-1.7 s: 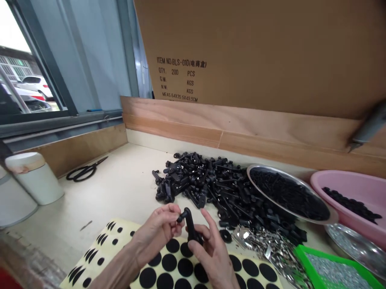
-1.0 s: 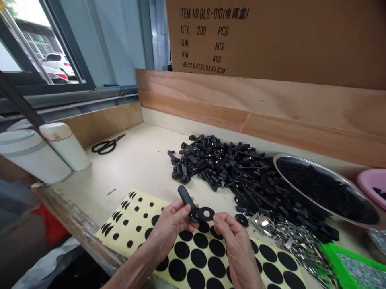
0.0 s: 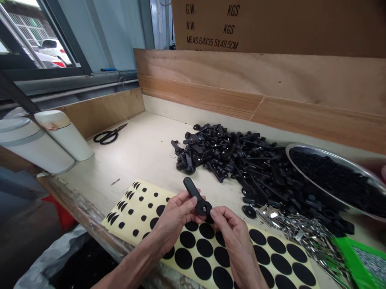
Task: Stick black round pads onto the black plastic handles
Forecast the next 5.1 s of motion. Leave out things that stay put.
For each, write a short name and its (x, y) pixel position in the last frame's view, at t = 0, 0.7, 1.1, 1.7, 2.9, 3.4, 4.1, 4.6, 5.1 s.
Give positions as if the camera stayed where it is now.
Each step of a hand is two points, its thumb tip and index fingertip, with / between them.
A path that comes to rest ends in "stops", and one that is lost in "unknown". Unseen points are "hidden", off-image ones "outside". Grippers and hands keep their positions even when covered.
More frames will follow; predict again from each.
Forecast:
black plastic handle: (195, 197) (195, 197) (197, 199) (196, 202) (59, 249) hidden hidden hidden hidden
black round pad: (161, 210) (161, 210) (161, 210) (161, 210) (161, 210) (161, 210) (164, 209) (199, 207) (220, 184)
left hand: (199, 197)/(203, 193) (203, 204)/(202, 193) (207, 207)/(204, 198) (202, 206)/(202, 200) (77, 250)/(87, 234) (153, 225)/(161, 217) (157, 207)/(156, 214) (190, 197)/(191, 201) (176, 171)/(178, 164)
right hand: (212, 208)/(211, 220) (214, 211)/(211, 220) (214, 213)/(214, 217) (222, 208)/(212, 211) (176, 217)/(173, 218) (169, 215)/(166, 216) (173, 211)/(174, 203) (207, 213)/(207, 222) (224, 204)/(225, 195)

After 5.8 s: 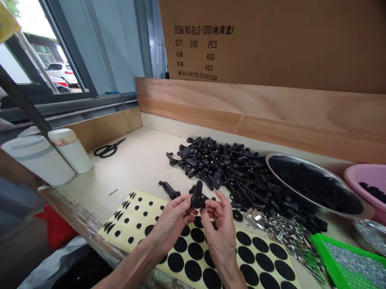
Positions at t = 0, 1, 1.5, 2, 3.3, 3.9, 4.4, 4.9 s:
black plastic handle: (198, 195) (197, 196) (193, 193) (189, 194) (188, 195) (187, 196) (187, 198) (187, 200)
black round pad: (214, 225) hidden hidden (200, 204) (196, 207) (196, 208) (196, 211) (197, 213)
left hand: (192, 200)/(194, 197) (197, 202)/(206, 199) (194, 198)/(196, 197) stops
right hand: (205, 208)/(216, 191) (213, 200)/(227, 183) (207, 207)/(217, 190) (206, 205)/(206, 217) (202, 206)/(201, 216) (201, 208)/(202, 218) (201, 208)/(203, 219) (207, 202)/(202, 213)

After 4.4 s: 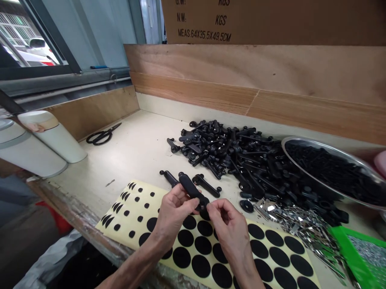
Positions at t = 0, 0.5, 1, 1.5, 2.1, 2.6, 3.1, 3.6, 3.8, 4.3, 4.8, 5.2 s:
black plastic handle: (192, 191) (193, 193) (158, 212) hidden hidden hidden hidden hidden hidden hidden hidden hidden
black plastic handle: (171, 179) (171, 179) (171, 179) (171, 179) (171, 179) (171, 179) (171, 179) (198, 191) (195, 194) (185, 189) (185, 192) (186, 193)
black round pad: (203, 205) (204, 207) (164, 230) hidden hidden hidden hidden hidden hidden hidden hidden hidden
black round pad: (152, 224) (152, 224) (152, 224) (152, 224) (148, 231) (159, 217) (195, 209) (198, 199) (200, 195) (203, 186) (189, 204) (190, 205)
left hand: (200, 198)/(198, 190) (201, 197)/(200, 191) (165, 217)/(167, 206) (137, 243)/(146, 235) (144, 248)/(148, 236) (154, 216)/(151, 224) (181, 193)/(180, 181) (193, 200)/(195, 199) (189, 198)/(193, 203) (179, 187)/(183, 188) stops
right hand: (209, 203)/(210, 214) (216, 196)/(210, 207) (190, 212)/(185, 212) (160, 225)/(162, 230) (156, 232)/(157, 240) (175, 216)/(177, 203) (207, 215)/(208, 223) (208, 201)/(216, 184) (202, 212)/(211, 187) (208, 202)/(210, 196) (198, 204)/(200, 218) (199, 203)/(199, 217)

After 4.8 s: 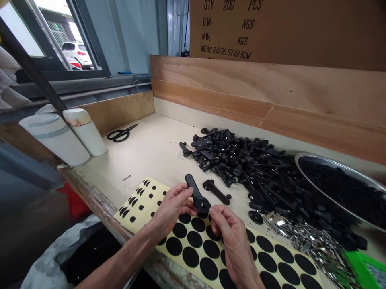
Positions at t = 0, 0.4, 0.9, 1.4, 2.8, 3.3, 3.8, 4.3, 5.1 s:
black plastic handle: (197, 194) (197, 195) (193, 191) (197, 194) (195, 194) (198, 197) (186, 201) hidden hidden
black round pad: (203, 206) (203, 207) (207, 208) (202, 205) (202, 206) (207, 212) (192, 219) hidden hidden
black round pad: (159, 239) (159, 239) (159, 239) (159, 239) (159, 239) (159, 239) (159, 239) (159, 239) (153, 243)
left hand: (194, 188)/(196, 191) (195, 189)/(196, 191) (193, 186)/(195, 189) (195, 187)/(198, 192) (200, 200)/(198, 192) (205, 204)/(202, 195) (195, 208)/(191, 201) (120, 246)/(129, 235) (149, 270)/(152, 241)
right hand: (212, 206)/(212, 220) (212, 205)/(211, 219) (217, 206)/(216, 222) (210, 205)/(210, 219) (213, 207)/(208, 215) (223, 212)/(217, 204) (196, 215)/(196, 216) (167, 238)/(166, 239) (164, 250)/(161, 252)

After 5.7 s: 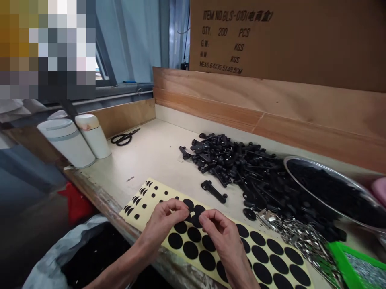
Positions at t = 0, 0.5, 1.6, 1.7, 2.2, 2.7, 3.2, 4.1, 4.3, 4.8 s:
black round pad: (193, 215) (250, 194) (221, 196) (220, 196) (220, 196) (221, 196) (222, 196) (224, 195) (222, 198) (223, 200)
left hand: (189, 210)/(186, 217) (217, 193)/(219, 190) (217, 189)/(219, 185) (218, 189)/(219, 185) (218, 190)/(220, 185) (219, 190)/(221, 185) (221, 191)/(222, 185) (224, 196)/(222, 185) (223, 198)/(221, 189) (222, 194)/(222, 189)
right hand: (201, 214)/(200, 222) (259, 201)/(255, 205) (229, 198)/(228, 211) (229, 198)/(227, 210) (228, 198)/(225, 207) (228, 197)/(227, 210) (230, 198)/(227, 210) (235, 198)/(226, 203) (232, 204)/(225, 206) (232, 196)/(226, 201)

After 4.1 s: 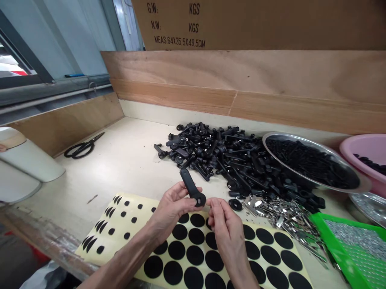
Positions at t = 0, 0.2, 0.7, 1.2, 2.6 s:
black plastic handle: (192, 188) (192, 190) (192, 193) (97, 257) hidden
black round pad: (199, 200) (199, 203) (199, 206) (113, 236) hidden
black round pad: (153, 267) (153, 267) (153, 267) (153, 267) (165, 211)
left hand: (199, 201)/(198, 187) (200, 203)/(198, 190) (198, 199)/(198, 191) (94, 272)/(109, 250) (158, 214)/(158, 219)
right hand: (213, 200)/(205, 207) (211, 206)/(204, 210) (209, 198)/(204, 204) (176, 241)/(171, 240) (173, 212)/(174, 210)

